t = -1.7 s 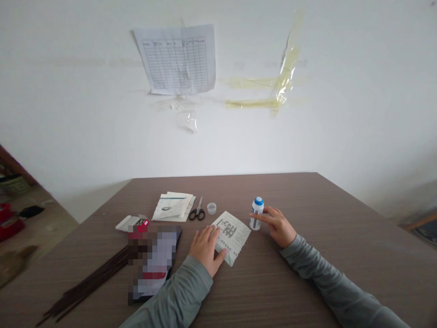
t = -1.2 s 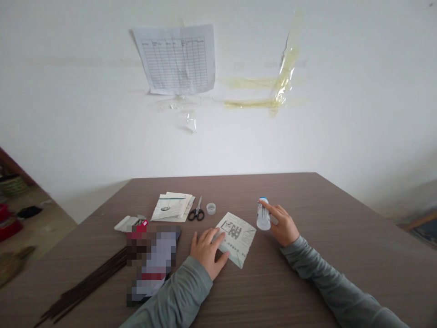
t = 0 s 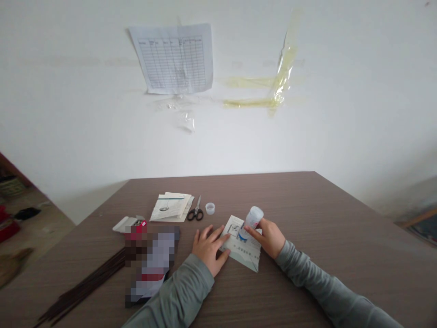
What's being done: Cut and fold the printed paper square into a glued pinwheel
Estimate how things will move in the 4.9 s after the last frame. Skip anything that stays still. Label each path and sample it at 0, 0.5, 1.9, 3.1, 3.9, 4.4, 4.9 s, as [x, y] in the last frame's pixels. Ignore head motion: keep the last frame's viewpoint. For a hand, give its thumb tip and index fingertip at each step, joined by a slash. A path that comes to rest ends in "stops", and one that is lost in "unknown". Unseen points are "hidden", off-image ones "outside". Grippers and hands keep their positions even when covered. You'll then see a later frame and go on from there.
glue bottle with blue tip: [251, 223] [246, 223] [247, 223] [247, 223] [254, 220] [259, 218] [256, 214]

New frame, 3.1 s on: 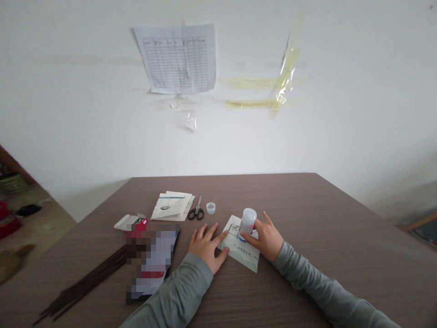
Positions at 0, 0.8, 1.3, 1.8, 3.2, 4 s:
glue bottle with blue tip: [247, 223] [255, 220] [260, 218] [257, 214] [260, 210] [260, 211]

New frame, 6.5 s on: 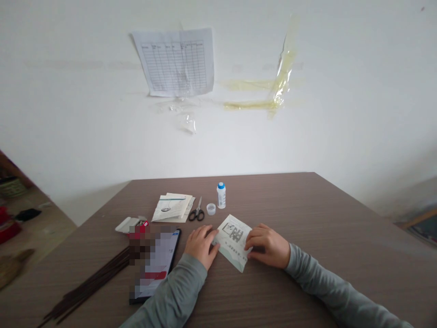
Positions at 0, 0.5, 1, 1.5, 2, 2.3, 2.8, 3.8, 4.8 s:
left hand: [210, 242]/[218, 231] [223, 251]/[225, 236] [223, 252]/[226, 237] [222, 251]/[225, 237] [221, 251]/[226, 236] [221, 252]/[226, 238] [221, 252]/[226, 235] [226, 253]/[234, 238] [228, 254]/[236, 238]
right hand: [245, 255]/[242, 254] [242, 262]/[241, 255] [241, 258]/[239, 253] [249, 251]/[237, 252] [242, 246]/[239, 251] [240, 241]/[238, 243] stops

